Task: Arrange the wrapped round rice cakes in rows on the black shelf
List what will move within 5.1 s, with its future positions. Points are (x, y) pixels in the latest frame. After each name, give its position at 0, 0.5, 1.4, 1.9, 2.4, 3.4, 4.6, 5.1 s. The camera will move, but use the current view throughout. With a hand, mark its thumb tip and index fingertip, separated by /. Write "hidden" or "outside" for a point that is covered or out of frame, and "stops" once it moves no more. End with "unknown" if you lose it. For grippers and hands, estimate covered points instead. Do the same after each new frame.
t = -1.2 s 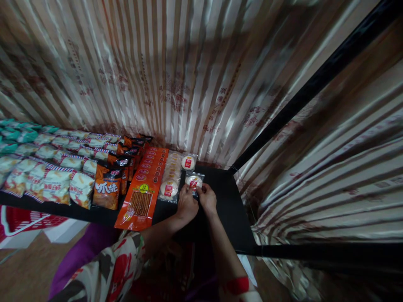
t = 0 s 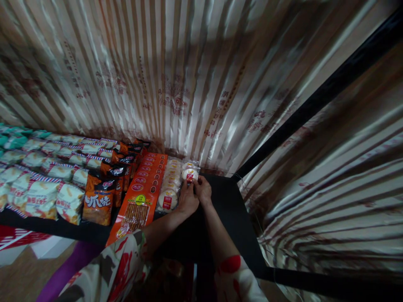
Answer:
left hand: (193, 196)/(193, 183) (192, 195)/(193, 185) (193, 194)/(192, 184) (192, 194)/(192, 183) (193, 203)/(196, 193) (177, 253)/(185, 251) unknown
right hand: (194, 180)/(194, 178) (194, 178)/(194, 176) (194, 178)/(195, 178) (194, 177)/(196, 177) (199, 185)/(198, 183) (186, 235)/(182, 228) unknown

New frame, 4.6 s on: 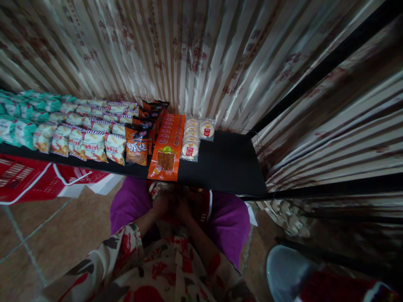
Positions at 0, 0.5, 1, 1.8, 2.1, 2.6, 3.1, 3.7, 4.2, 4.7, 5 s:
wrapped round white rice cake with red label: hidden hidden hidden (190, 204) (194, 202) (199, 200) (202, 196) (204, 192) (204, 185) (207, 181) (208, 178)

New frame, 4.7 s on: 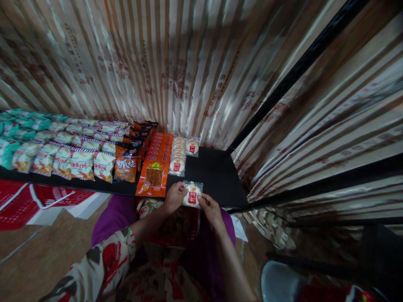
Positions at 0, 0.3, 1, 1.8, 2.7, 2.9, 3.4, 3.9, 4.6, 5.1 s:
wrapped round white rice cake with red label: (193, 195) (194, 191) (198, 181) (199, 170) (196, 158) (196, 156) (195, 153) stops
left hand: (187, 190)/(187, 188) (186, 189)/(187, 184) (189, 183)/(190, 177) (196, 181)/(197, 171) (197, 171)/(199, 161) (197, 169)/(199, 159) (197, 166)/(199, 158) stops
right hand: (198, 196)/(196, 195) (199, 192)/(198, 192) (203, 182)/(202, 184) (204, 171)/(204, 173) (201, 160)/(200, 161) (201, 158)/(200, 159) (199, 155)/(199, 156) stops

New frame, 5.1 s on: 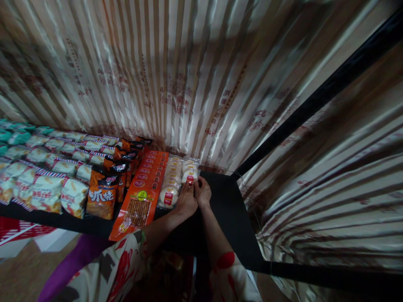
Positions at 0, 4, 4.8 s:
wrapped round white rice cake with red label: hidden (163, 264) (172, 287)
left hand: (192, 197)/(193, 185) (149, 273)/(156, 272) (156, 300)/(167, 285)
right hand: (196, 181)/(197, 178) (166, 260)/(157, 267) (188, 281)/(175, 275)

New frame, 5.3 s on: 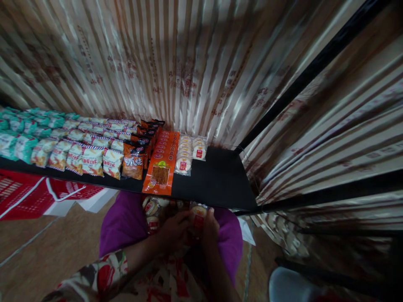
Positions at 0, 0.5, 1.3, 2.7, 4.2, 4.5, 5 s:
wrapped round white rice cake with red label: (198, 217) (200, 207) (200, 193) (205, 171) (201, 156) stops
left hand: (186, 232)/(195, 227) (192, 213)/(195, 210) (194, 193)/(195, 189) (199, 184)/(202, 175) (203, 175)/(203, 162) stops
right hand: (211, 208)/(199, 214) (212, 200)/(201, 206) (210, 191)/(204, 193) (212, 172)/(209, 172) (208, 157)/(206, 157) stops

